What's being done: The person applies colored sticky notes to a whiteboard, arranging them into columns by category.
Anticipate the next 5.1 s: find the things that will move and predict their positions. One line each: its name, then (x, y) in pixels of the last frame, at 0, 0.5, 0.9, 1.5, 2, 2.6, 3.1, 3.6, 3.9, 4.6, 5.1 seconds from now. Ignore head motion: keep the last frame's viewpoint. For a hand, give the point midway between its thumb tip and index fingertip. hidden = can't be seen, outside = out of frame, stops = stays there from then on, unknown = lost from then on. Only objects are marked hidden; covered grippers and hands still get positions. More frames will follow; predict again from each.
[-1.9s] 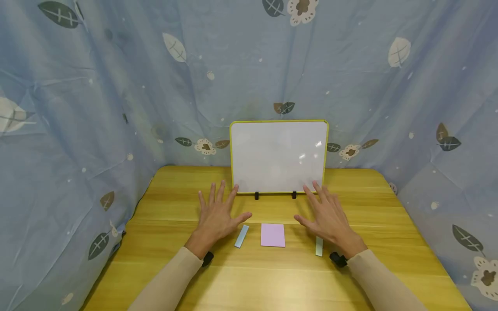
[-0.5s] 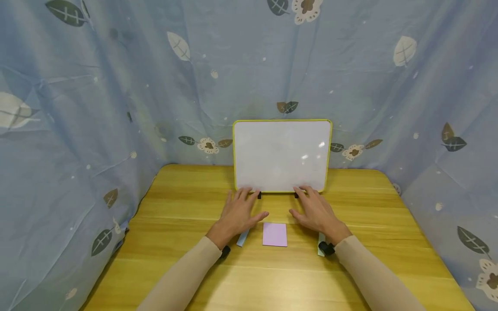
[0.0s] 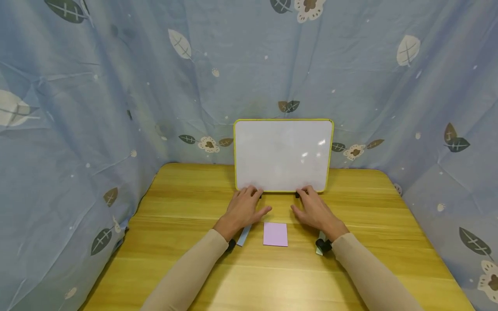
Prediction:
yellow-framed whiteboard on stand: (283, 155) (283, 156) (282, 158) (278, 161) (277, 164) (276, 168) stops
left hand: (264, 199) (264, 199) (261, 201) (257, 206) (255, 209) (253, 215) (253, 218) (251, 222) (245, 232) (242, 237) (243, 238)
right hand: (293, 198) (292, 199) (292, 200) (290, 205) (289, 208) (289, 212) (290, 215) (290, 216) (289, 215) (271, 221) (257, 231)

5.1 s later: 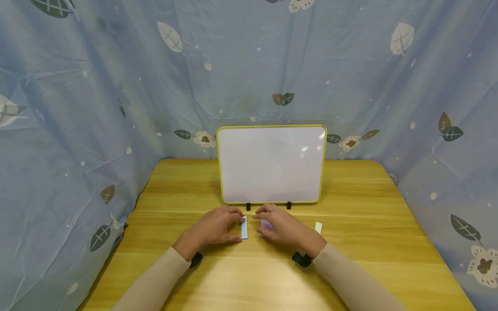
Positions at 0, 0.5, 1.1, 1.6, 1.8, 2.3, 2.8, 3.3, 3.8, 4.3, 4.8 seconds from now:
blue sticky note strip: hidden hidden hidden hidden hidden hidden hidden (245, 226) (244, 224) (246, 220) (248, 215)
right hand: (254, 225) (243, 235) (243, 234) (242, 235) (242, 234) (241, 236) (241, 234) (241, 231) (241, 227) (244, 216) (248, 210)

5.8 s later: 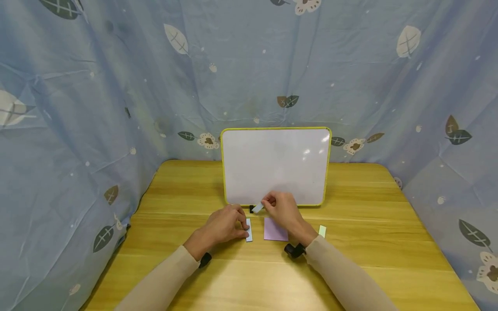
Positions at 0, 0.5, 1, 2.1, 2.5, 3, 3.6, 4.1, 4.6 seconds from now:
blue sticky note strip: (258, 207) (260, 199) (257, 181) (245, 156) (244, 149) (241, 147) stops
left hand: (244, 235) (244, 235) (243, 223) (221, 140) (226, 132) (230, 131) (235, 131) stops
right hand: (260, 204) (261, 196) (257, 187) (242, 166) (240, 158) (237, 153) stops

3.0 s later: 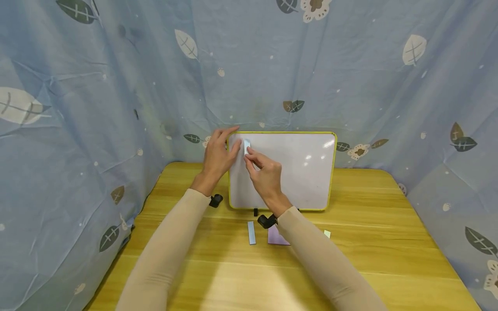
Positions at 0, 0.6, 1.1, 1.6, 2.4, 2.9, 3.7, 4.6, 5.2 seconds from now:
left hand: (237, 134) (242, 134) (243, 134) (245, 134) (245, 136) (244, 137) (238, 146) (239, 179) (247, 208)
right hand: (243, 156) (242, 156) (242, 157) (241, 157) (247, 166) (247, 179) (251, 193) (262, 204) (264, 213)

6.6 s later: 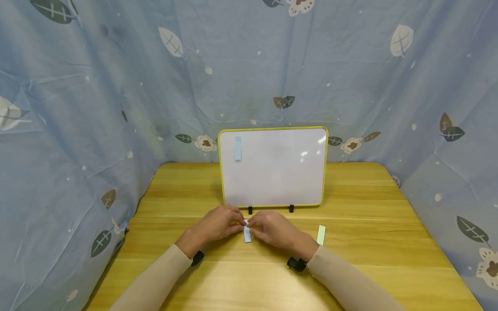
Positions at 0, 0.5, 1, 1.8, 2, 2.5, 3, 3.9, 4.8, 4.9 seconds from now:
blue sticky note strip: hidden hidden hidden (245, 230) (245, 229) (246, 229) (246, 228) (249, 225) (253, 220) (253, 220)
right hand: (247, 230) (243, 239) (243, 241) (243, 238) (243, 238) (243, 236) (245, 233) (251, 226) (256, 217) (256, 217)

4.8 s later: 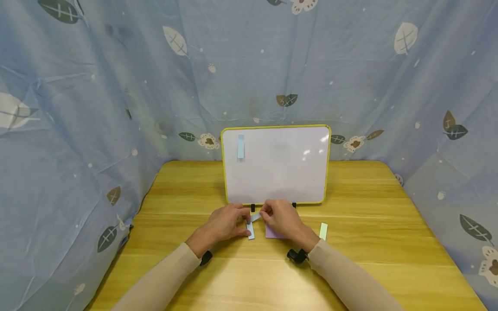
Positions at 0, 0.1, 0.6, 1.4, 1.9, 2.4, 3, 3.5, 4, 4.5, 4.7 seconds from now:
blue sticky note strip: (256, 218) (256, 217) (254, 219) (253, 220) (255, 213) (256, 203) (256, 195) (256, 190) (253, 184) (251, 177) (250, 175)
left hand: (247, 230) (247, 231) (246, 233) (246, 233) (246, 234) (246, 234) (246, 233) (246, 221) (236, 191) (226, 168) (226, 163)
right hand: (258, 214) (259, 214) (263, 210) (254, 219) (256, 210) (259, 203) (259, 199) (259, 197) (254, 193) (252, 187) (250, 185)

